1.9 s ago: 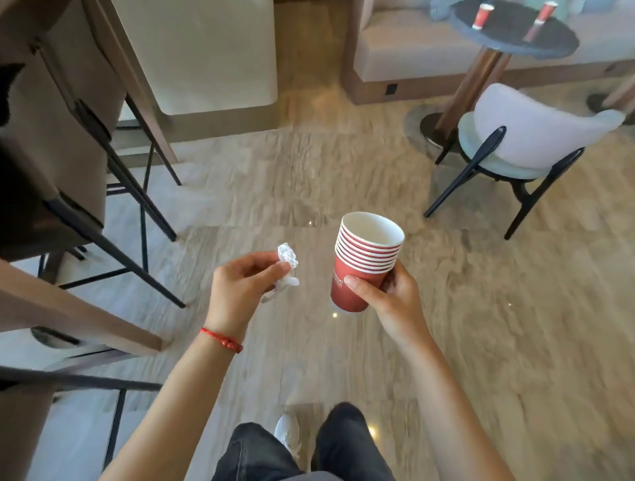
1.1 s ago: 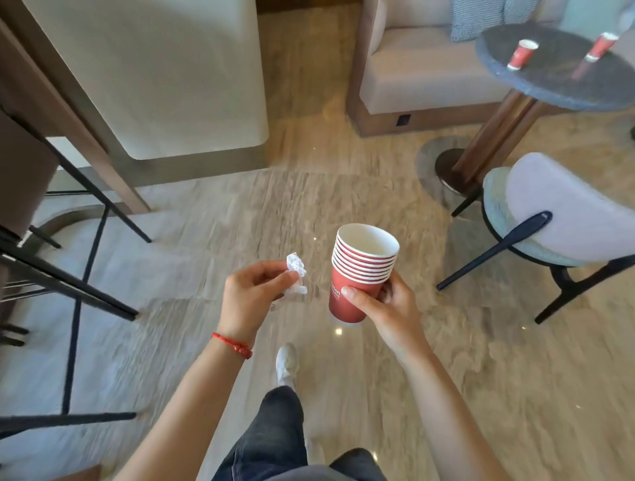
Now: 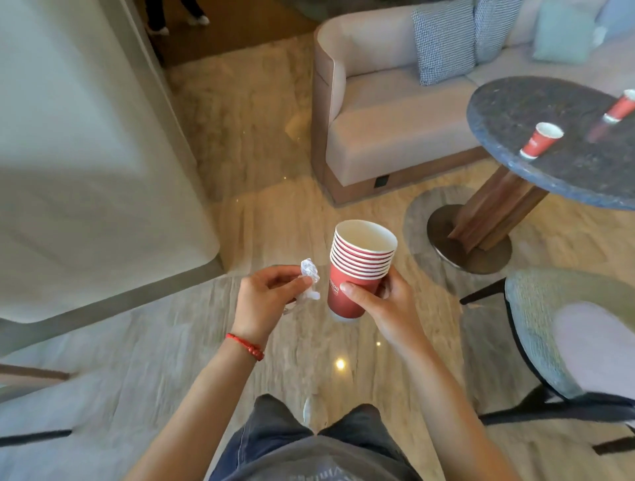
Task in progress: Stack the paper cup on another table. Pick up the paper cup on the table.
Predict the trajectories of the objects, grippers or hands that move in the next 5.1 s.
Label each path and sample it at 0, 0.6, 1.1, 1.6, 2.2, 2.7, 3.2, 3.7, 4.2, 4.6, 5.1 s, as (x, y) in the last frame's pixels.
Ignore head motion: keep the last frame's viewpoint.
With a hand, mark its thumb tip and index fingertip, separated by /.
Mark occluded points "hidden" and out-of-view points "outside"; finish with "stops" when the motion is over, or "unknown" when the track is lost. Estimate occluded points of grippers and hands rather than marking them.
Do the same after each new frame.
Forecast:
stack of red paper cups: (359, 269) (391, 161) (447, 154) (512, 148) (544, 141) (546, 145) (528, 159) (536, 163) (559, 183) (557, 205) (539, 275)
crumpled white tissue: (309, 279) (355, 156) (416, 135) (476, 137) (507, 121) (510, 127) (511, 135) (516, 134) (550, 148) (566, 175) (557, 255)
red paper cup: (541, 141) (541, 141) (541, 141) (541, 141) (541, 141) (541, 141) (532, 148) (524, 156) (542, 169) (542, 187) (527, 251)
left hand: (308, 277)/(308, 273) (356, 156)/(357, 149) (417, 136)/(419, 128) (477, 137)/(480, 131) (508, 122)/(512, 115) (512, 128)/(514, 123) (510, 136)/(516, 129) (516, 136)/(522, 129) (553, 151)/(558, 146) (567, 177)/(574, 175) (559, 258)/(565, 256)
right hand: (340, 290)/(353, 261) (373, 167)/(395, 154) (427, 159)/(449, 150) (495, 147)/(513, 148) (526, 139)/(545, 143) (527, 141)/(546, 151) (508, 159)/(537, 158) (515, 163)/(540, 163) (542, 174)/(558, 187) (545, 192)/(555, 209) (536, 256)/(540, 283)

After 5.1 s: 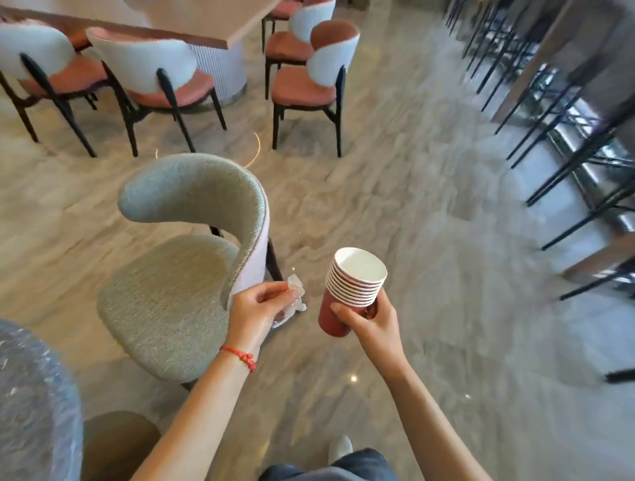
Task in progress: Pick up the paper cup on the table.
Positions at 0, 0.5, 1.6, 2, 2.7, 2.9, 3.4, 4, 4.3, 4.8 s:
stack of red paper cups: (352, 288) (418, 204) (399, 59) (362, 38) (294, 17) (278, 18) (227, 24) (143, 17) (96, 10) (31, 7)
crumpled white tissue: (295, 297) (373, 205) (379, 58) (345, 35) (284, 22) (270, 24) (223, 28) (134, 24) (89, 19) (23, 16)
red paper cup: (335, 317) (404, 225) (392, 71) (359, 48) (298, 25) (285, 26) (236, 30) (151, 23) (106, 17) (43, 12)
left hand: (296, 292)/(294, 288) (376, 200)/(373, 202) (381, 56)/(378, 54) (346, 34)/(347, 32) (283, 20)/(284, 20) (269, 22)/(269, 22) (222, 27)/(219, 24) (133, 26)/(130, 20) (86, 17)/(82, 16) (21, 16)/(17, 12)
right hand: (331, 307)/(349, 284) (403, 213)/(414, 204) (391, 66)/(396, 62) (358, 41)/(359, 42) (296, 20)/(291, 21) (282, 24)/(276, 21) (231, 29)/(223, 26) (146, 23)/(138, 15) (100, 15)/(90, 10) (37, 14)/(24, 5)

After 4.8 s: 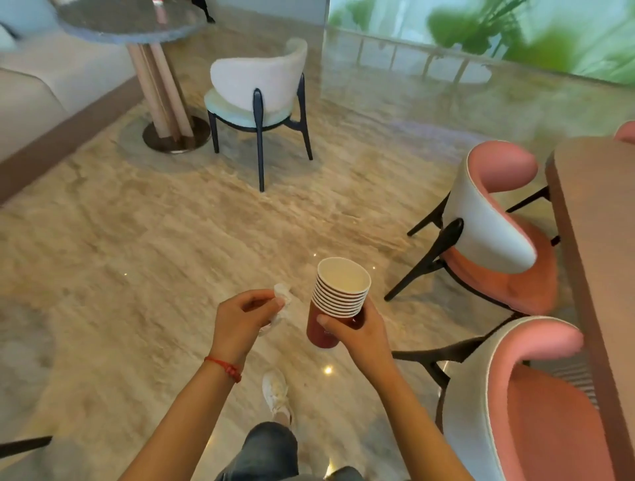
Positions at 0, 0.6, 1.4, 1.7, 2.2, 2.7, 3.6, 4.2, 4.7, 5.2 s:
stack of red paper cups: (338, 299) (234, 181) (93, 144) (29, 135) outside outside outside outside outside outside
crumpled white tissue: (281, 303) (194, 202) (60, 164) outside outside outside outside outside outside outside
red paper cup: (323, 329) (230, 205) (107, 162) (42, 152) outside outside outside outside outside hidden
left hand: (283, 297)/(280, 291) (195, 198)/(192, 194) (58, 163)/(56, 162) outside outside outside outside outside outside outside
right hand: (317, 317)/(341, 285) (221, 196)/(232, 175) (93, 153)/(93, 150) (25, 142)/(31, 141) outside outside outside outside outside outside

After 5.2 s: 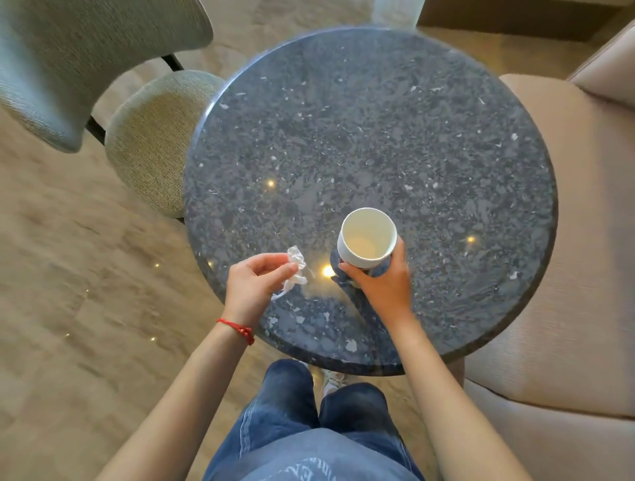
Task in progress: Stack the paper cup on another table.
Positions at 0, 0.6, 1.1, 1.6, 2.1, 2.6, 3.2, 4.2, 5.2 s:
stack of red paper cups: (366, 239) (365, 237) (284, 304) outside outside outside outside outside hidden
crumpled white tissue: (295, 270) (277, 272) (197, 398) outside outside outside outside outside hidden
red paper cup: (352, 262) (340, 271) (288, 357) outside outside outside outside outside hidden
left hand: (297, 263)/(293, 257) (279, 263)/(272, 258) (198, 391)/(187, 390) outside outside outside outside outside unknown
right hand: (339, 266)/(378, 230) (336, 264)/(369, 224) (276, 352)/(274, 288) outside outside outside outside outside unknown

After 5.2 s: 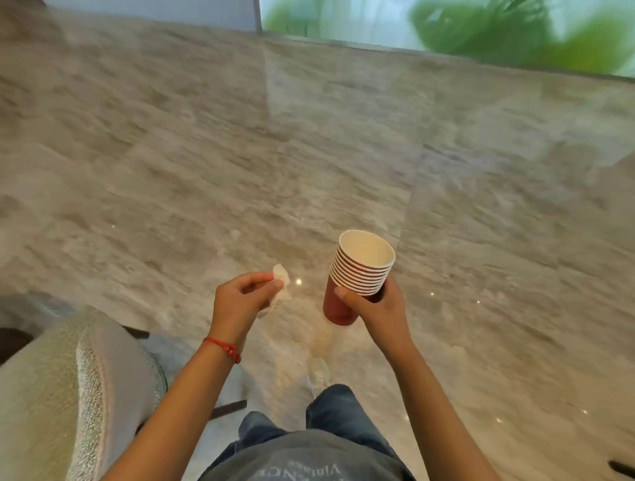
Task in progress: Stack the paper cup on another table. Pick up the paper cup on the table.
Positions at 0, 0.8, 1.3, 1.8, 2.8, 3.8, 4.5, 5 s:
stack of red paper cups: (359, 272) (195, 108) (80, 58) outside outside outside outside outside
crumpled white tissue: (281, 284) (151, 136) (43, 92) outside outside outside outside outside
red paper cup: (340, 305) (198, 134) (90, 81) (1, 48) outside outside hidden hidden
left hand: (280, 281)/(277, 275) (151, 135)/(146, 130) (43, 94)/(34, 86) outside outside outside outside outside
right hand: (336, 292)/(359, 259) (184, 123)/(191, 102) (72, 68)/(77, 61) outside outside outside outside outside

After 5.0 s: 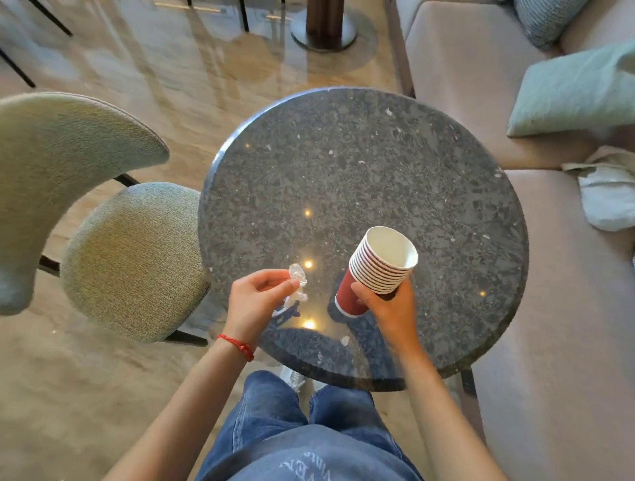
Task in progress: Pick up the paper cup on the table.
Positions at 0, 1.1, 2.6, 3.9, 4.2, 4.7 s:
stack of red paper cups: (379, 266) outside outside hidden hidden hidden
crumpled white tissue: (296, 286) outside outside hidden hidden hidden
red paper cup: (352, 297) outside outside outside hidden hidden
left hand: (298, 279)/(295, 275) outside outside unknown
right hand: (352, 288)/(376, 258) outside outside unknown

